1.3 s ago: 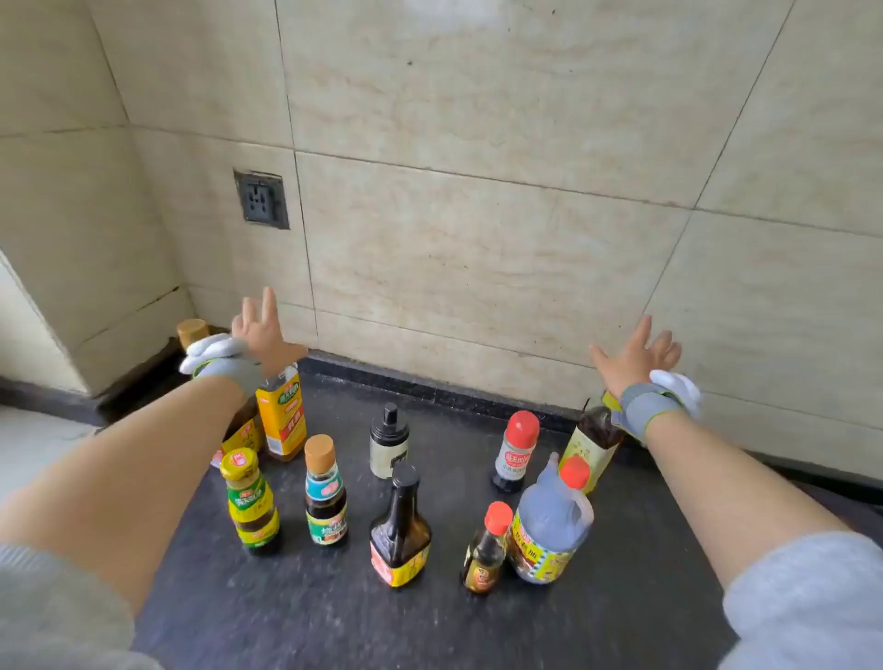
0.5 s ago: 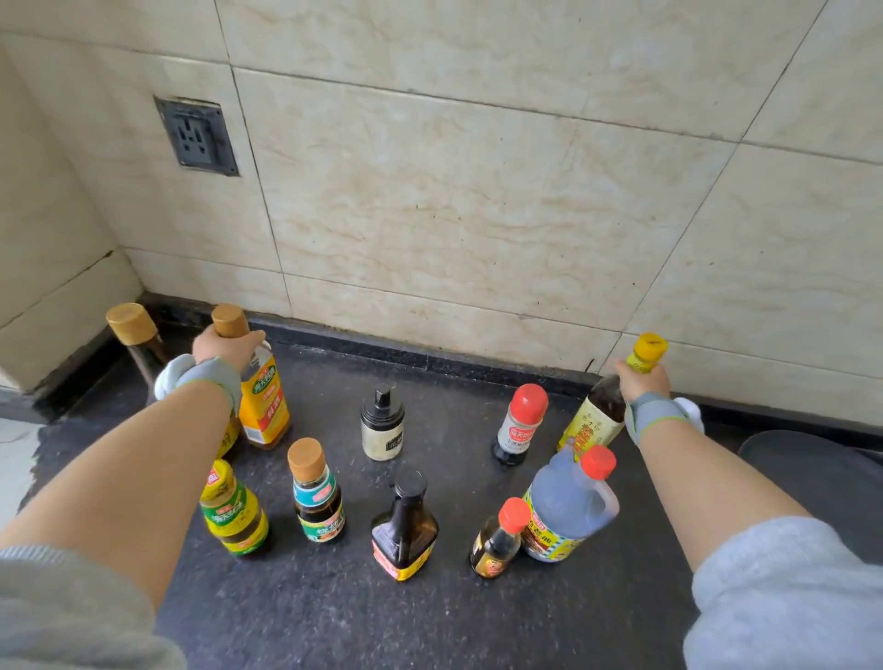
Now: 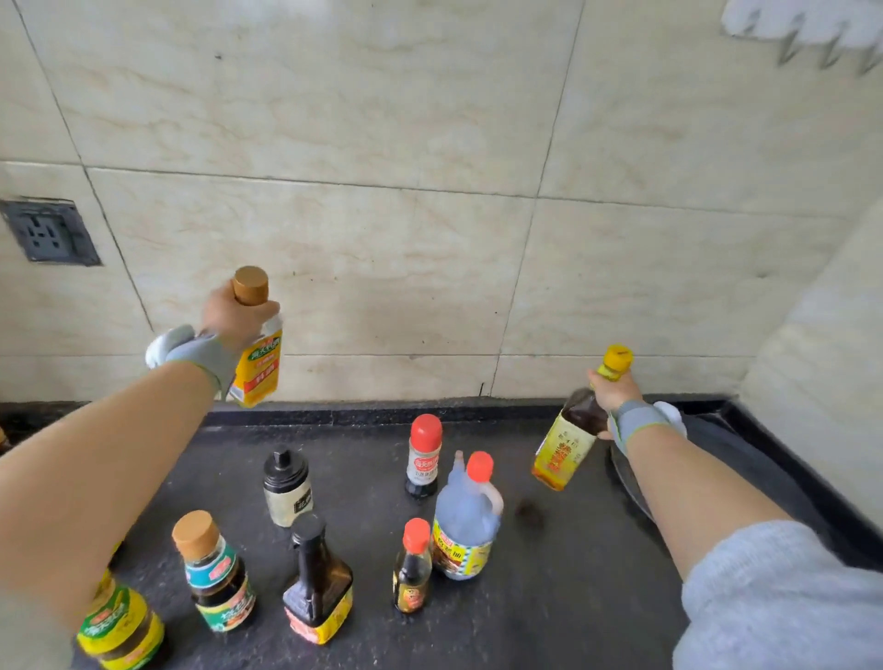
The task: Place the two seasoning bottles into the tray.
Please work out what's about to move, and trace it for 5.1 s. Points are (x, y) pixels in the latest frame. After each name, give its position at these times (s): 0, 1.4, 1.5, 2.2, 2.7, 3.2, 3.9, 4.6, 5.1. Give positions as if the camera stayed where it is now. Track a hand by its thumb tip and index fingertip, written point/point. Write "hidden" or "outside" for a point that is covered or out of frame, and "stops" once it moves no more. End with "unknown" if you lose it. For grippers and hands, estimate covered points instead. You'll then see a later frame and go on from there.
clear bottle with orange label and brown cap: (255, 351) (689, 395) (689, 393) (675, 398) stops
tall bottle with yellow cap and pale yellow label: (575, 428) (754, 399) (750, 399) (744, 404) stops
large dark bottle with gold cap: (51, 490) (51, 490) (51, 490) (51, 490) (51, 490) (51, 490) (51, 490) (51, 490) (71, 505)
left hand: (283, 302)/(273, 292) (724, 365)/(713, 358) (718, 364)/(722, 357) (705, 434)/(646, 395) (688, 482)/(662, 474) outside outside outside (52, 450)/(36, 453)
right hand: (592, 374)/(601, 378) (757, 367)/(756, 367) (754, 371)/(755, 369) (761, 444)/(792, 429) (743, 464)/(759, 447) (575, 618)/(578, 552) outside/(360, 629) (161, 496)/(165, 481) (138, 465)/(173, 458)

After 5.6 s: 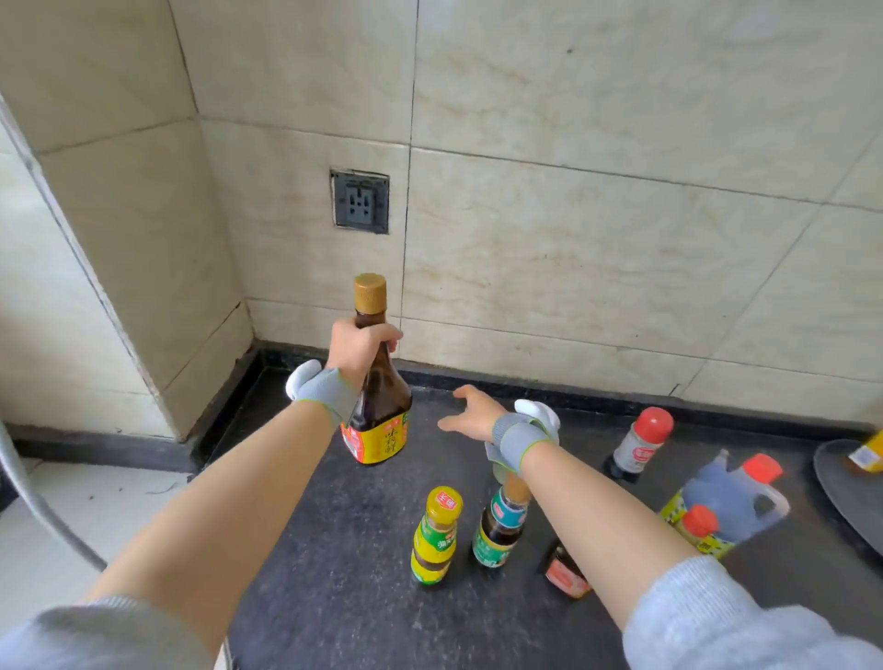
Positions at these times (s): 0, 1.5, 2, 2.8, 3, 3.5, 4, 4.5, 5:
large dark bottle with gold cap: (374, 387) (766, 428) outside outside outside outside stops
plastic jug with red cap: (726, 506) (801, 559) outside outside outside outside stops
left hand: (397, 341)/(390, 344) (834, 372)/(830, 383) outside outside outside outside/(853, 470) outside/(857, 596) outside outside
right hand: (437, 422)/(454, 394) (856, 522)/outside outside outside outside outside outside outside/(845, 643) outside

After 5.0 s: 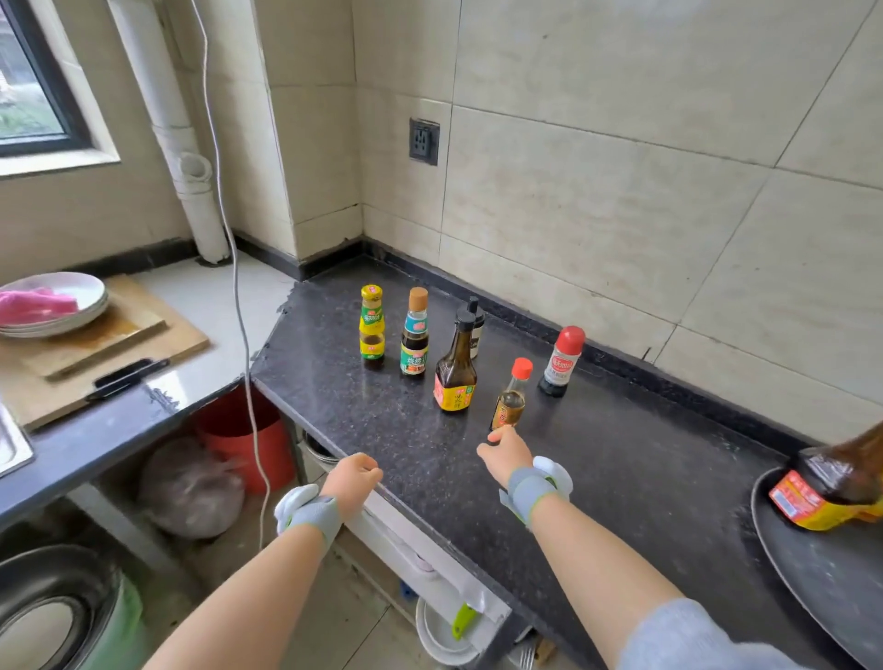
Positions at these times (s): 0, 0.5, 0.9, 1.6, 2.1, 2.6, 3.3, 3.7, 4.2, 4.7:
teal-label bottle with tan cap: (414, 336) (414, 336) (415, 346) (422, 356) (430, 393) (557, 514) (736, 532) (811, 502) (848, 517) (807, 505)
square dark bottle with black cap: (455, 367) (455, 367) (453, 364) (452, 375) (477, 464) outside outside outside outside outside
left hand: (377, 474)/(377, 471) (386, 391)/(380, 384) (419, 357)/(397, 337) (419, 347)/(417, 338) (427, 399)/(425, 381) (557, 545)/(560, 511) (767, 564)/(749, 532) (862, 527)/(832, 496) outside/(870, 503) (858, 527)/(837, 496)
right hand: (484, 447)/(491, 440) (452, 361)/(479, 353) (443, 354)/(457, 354) (443, 354)/(465, 356) (465, 438)/(502, 442) outside outside outside outside outside

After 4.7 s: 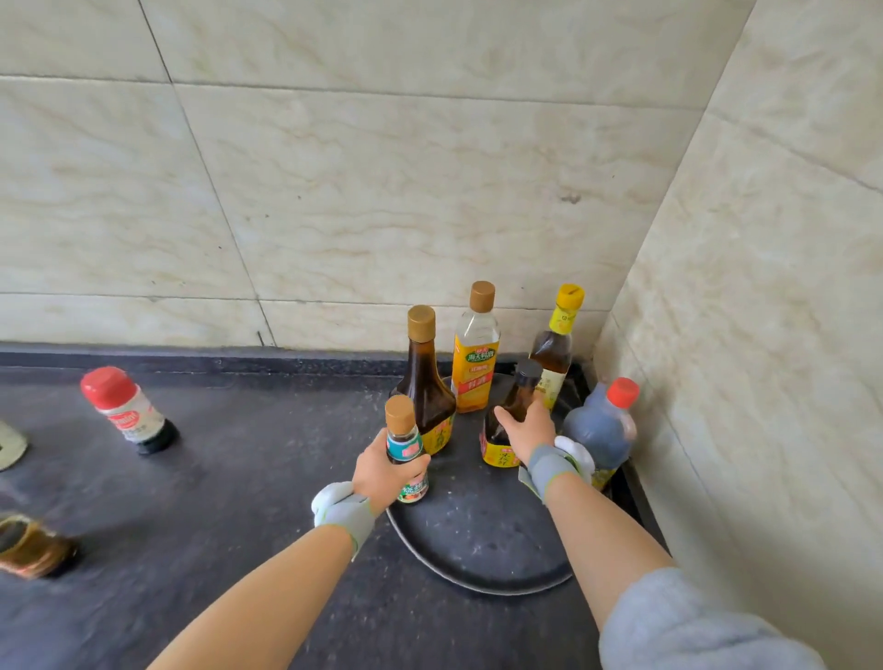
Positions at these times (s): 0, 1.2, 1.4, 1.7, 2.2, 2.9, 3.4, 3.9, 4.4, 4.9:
small yellow and green bottle: outside outside outside outside outside outside outside outside (1, 640) outside
small glass bottle with red cap: (30, 547) (30, 547) (30, 547) (30, 547) (30, 547) (30, 547) (23, 505) (14, 595) outside outside
left hand: (428, 461)/(412, 436) (288, 567)/(261, 525) (151, 648)/(123, 603) outside outside outside outside outside outside/(11, 646) outside
right hand: (497, 406)/(518, 399) (428, 500)/(455, 476) (321, 544)/(355, 508) outside/(65, 669) outside outside/(13, 514) outside/(2, 500) outside outside outside

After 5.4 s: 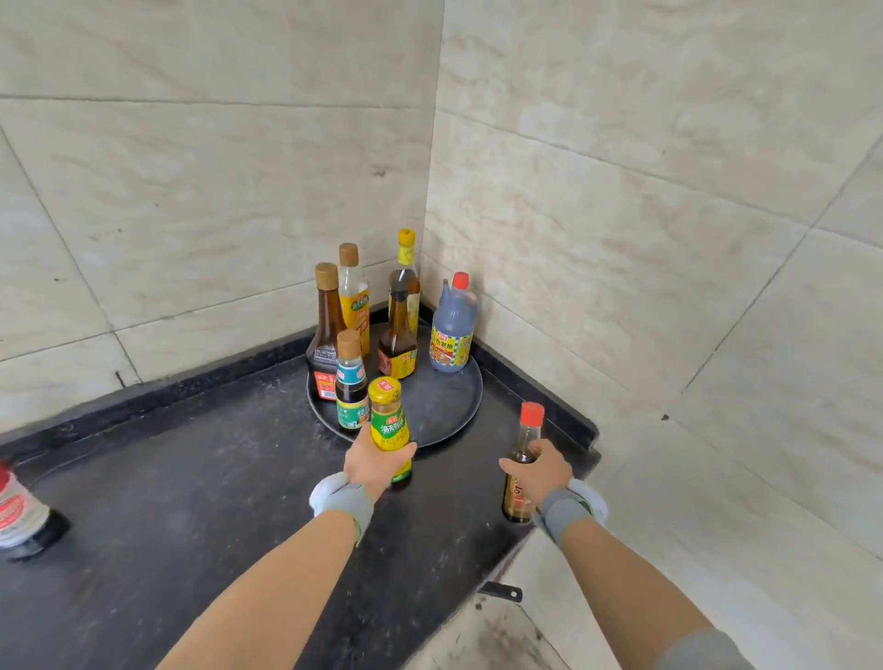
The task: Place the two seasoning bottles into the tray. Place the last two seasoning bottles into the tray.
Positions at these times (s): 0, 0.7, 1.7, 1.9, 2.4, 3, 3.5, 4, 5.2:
small yellow and green bottle: (389, 430) (406, 355) stops
small glass bottle with red cap: (523, 464) (461, 364) stops
cream-label jar with black nozzle lid: outside outside outside outside outside outside outside outside (400, 401)
white-label shaker with red dome cap: (19, 514) (19, 514) (19, 514) (19, 514) (19, 514) (19, 514) (19, 514) (30, 499) (449, 381)
left hand: (417, 444)/(392, 432) (428, 364)/(400, 358) (383, 445)/(372, 444) (329, 493)/(322, 490) outside outside outside outside (422, 403)/(391, 381)
right hand: (500, 460)/(523, 452) (448, 351)/(464, 349) (451, 410)/(447, 411) (416, 422)/(410, 425) (203, 650)/(199, 632) (70, 642)/(78, 624) outside/(49, 485) outside/(2, 470) (439, 372)/(456, 355)

